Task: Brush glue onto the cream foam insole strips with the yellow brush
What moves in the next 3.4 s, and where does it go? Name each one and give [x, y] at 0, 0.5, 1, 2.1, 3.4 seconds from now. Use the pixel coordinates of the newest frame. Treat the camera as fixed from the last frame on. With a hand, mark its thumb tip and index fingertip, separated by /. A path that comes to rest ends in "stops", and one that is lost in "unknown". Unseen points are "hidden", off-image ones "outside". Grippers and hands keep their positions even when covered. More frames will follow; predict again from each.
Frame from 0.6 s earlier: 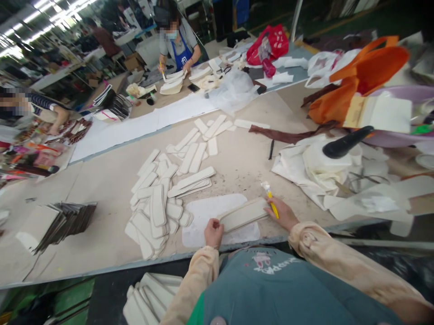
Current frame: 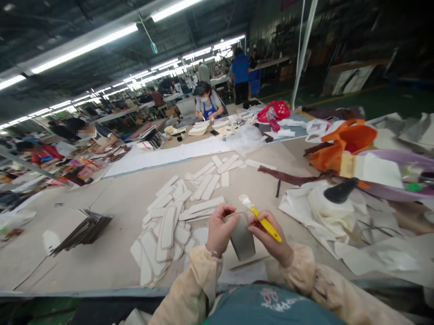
yellow glue brush: [262, 220] [256, 205] [249, 202] [250, 221] [220, 225]
cream foam insole strip: [241, 237] [241, 228] [229, 218] [212, 217] [196, 228]
left hand: [239, 216]/[234, 213] [232, 209]/[233, 202] [223, 205]/[226, 202] [189, 200]/[190, 200] [191, 229]/[189, 221]
right hand: [251, 228]/[259, 221] [242, 209]/[252, 205] [237, 209]/[246, 204] [237, 230]/[245, 222] [211, 233]/[218, 228]

